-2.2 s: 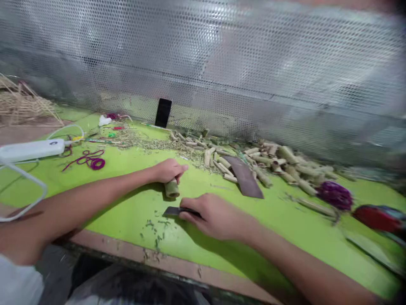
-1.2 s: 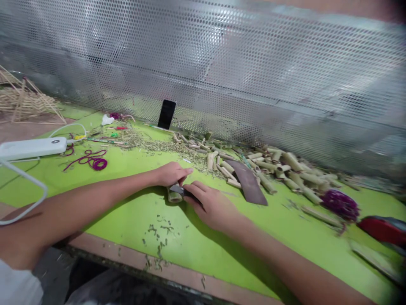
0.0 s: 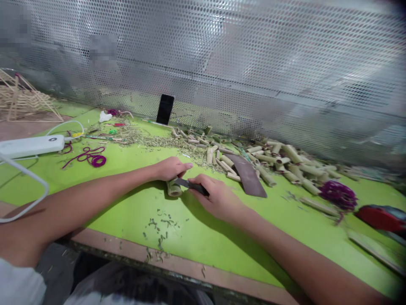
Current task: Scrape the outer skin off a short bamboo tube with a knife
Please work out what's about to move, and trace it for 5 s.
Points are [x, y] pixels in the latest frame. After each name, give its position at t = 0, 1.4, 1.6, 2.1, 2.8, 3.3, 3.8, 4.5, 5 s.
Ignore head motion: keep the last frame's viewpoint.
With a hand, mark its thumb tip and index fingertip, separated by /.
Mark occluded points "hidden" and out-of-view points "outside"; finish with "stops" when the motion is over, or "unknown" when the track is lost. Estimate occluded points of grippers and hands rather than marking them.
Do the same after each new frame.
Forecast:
black-handled knife: [192, 186] [188, 189] [188, 191] [189, 191] [189, 190] [188, 191] [188, 210] [187, 187] [193, 191]
left hand: [193, 165]/[179, 180] [194, 172]/[178, 181] [193, 173]/[178, 183] [193, 174]/[177, 183] [195, 172]/[178, 184] [194, 173]/[177, 182] [190, 174]/[175, 182] [192, 168]/[177, 180] [192, 169]/[178, 181]
right hand: [192, 189]/[188, 188] [186, 190]/[183, 189] [187, 193]/[184, 192] [188, 194]/[185, 192] [188, 192]/[185, 190] [186, 192]/[184, 191] [188, 210]/[186, 207] [186, 189]/[184, 189] [189, 195]/[189, 193]

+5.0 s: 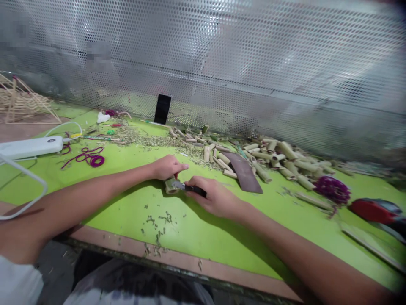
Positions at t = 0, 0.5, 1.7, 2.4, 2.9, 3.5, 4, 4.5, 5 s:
short bamboo tube: [171, 185] [171, 183] [165, 160] [165, 165] [166, 170] [166, 170] [162, 165] [158, 158] [166, 173]
black-handled knife: [191, 188] [193, 183] [197, 180] [197, 180] [196, 180] [196, 180] [197, 177] stops
left hand: [190, 166]/[176, 179] [189, 163]/[174, 177] [172, 139]/[170, 160] [172, 137]/[170, 161] [179, 139]/[171, 166] [177, 137]/[171, 165] [172, 132]/[168, 161] [163, 123]/[165, 155] [178, 137]/[171, 167]
right hand: [187, 192]/[187, 191] [190, 186]/[189, 186] [196, 183]/[194, 181] [194, 183]/[193, 181] [193, 183]/[192, 180] [194, 183]/[191, 180] [195, 179]/[191, 175] [195, 179]/[191, 176] [198, 179]/[195, 173]

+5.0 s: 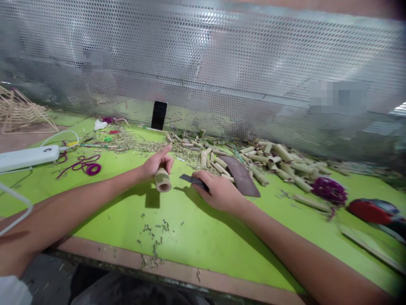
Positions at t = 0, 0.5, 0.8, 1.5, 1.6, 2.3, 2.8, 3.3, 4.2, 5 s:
short bamboo tube: [162, 179] [159, 189] [158, 192] [159, 192] [158, 192] [166, 197] [166, 199] [164, 197] [171, 191] [174, 187]
left hand: [173, 143]/[167, 173] [181, 159]/[167, 182] [184, 165]/[171, 183] [158, 196]/[164, 189] [158, 196]/[165, 189] [162, 199]/[171, 195] [161, 199]/[170, 194] [164, 197]/[170, 192] [174, 190]/[181, 181] [182, 178]/[179, 182]

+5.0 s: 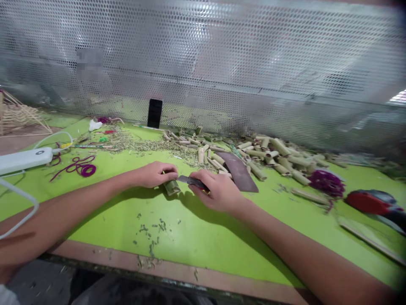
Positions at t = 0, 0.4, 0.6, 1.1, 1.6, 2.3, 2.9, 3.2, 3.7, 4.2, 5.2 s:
short bamboo tube: [171, 186] [170, 190] [169, 192] [168, 192] [165, 192] [168, 192] [167, 193] [167, 194] [167, 193] [166, 191] [165, 189]
black-handled knife: [194, 182] [186, 189] [182, 191] [179, 189] [178, 192] [182, 192] [184, 194] [186, 195] [188, 196] [183, 198] [185, 202]
left hand: [179, 176]/[176, 180] [179, 179]/[169, 183] [181, 180]/[169, 184] [184, 178]/[168, 183] [184, 178]/[166, 183] [184, 174]/[170, 186] [182, 173]/[170, 187] [182, 174]/[171, 188] [182, 174]/[170, 187] [181, 173]/[169, 186] [178, 169]/[168, 183]
right hand: [192, 185]/[190, 179] [187, 193]/[181, 187] [183, 194]/[177, 188] [179, 193]/[175, 189] [177, 194]/[175, 192] [181, 194]/[179, 192] [182, 198]/[179, 195] [183, 198]/[181, 195] [183, 200]/[182, 197] [183, 202]/[179, 198] [184, 205]/[181, 202]

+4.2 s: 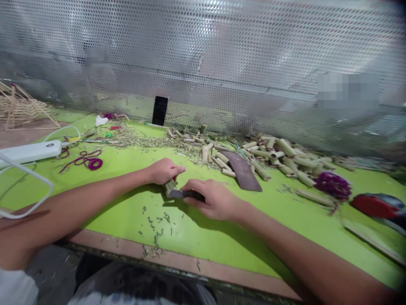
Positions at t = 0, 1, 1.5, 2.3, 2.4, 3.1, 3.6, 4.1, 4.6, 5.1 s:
black-handled knife: [187, 195] [189, 198] [184, 188] [184, 188] [185, 188] [183, 186] [189, 188] [193, 202] [183, 186] [185, 189]
right hand: [187, 198]/[184, 194] [188, 201]/[185, 199] [182, 190]/[181, 190] [181, 189]/[180, 189] [182, 193]/[181, 194] [180, 188]/[179, 187] [184, 193]/[185, 193] [189, 200]/[188, 200] [180, 188]/[179, 187] [182, 191]/[182, 192]

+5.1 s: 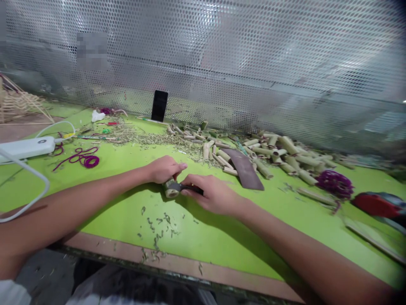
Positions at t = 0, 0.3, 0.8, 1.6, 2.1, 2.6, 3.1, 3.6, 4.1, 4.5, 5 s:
left hand: [188, 165]/[173, 180] [187, 164]/[174, 180] [187, 164]/[174, 180] [189, 163]/[174, 179] [189, 163]/[174, 180] [189, 165]/[174, 179] [190, 162]/[175, 183] [192, 161]/[175, 181] [192, 161]/[175, 182] [194, 159]/[174, 182] [190, 158]/[177, 181]

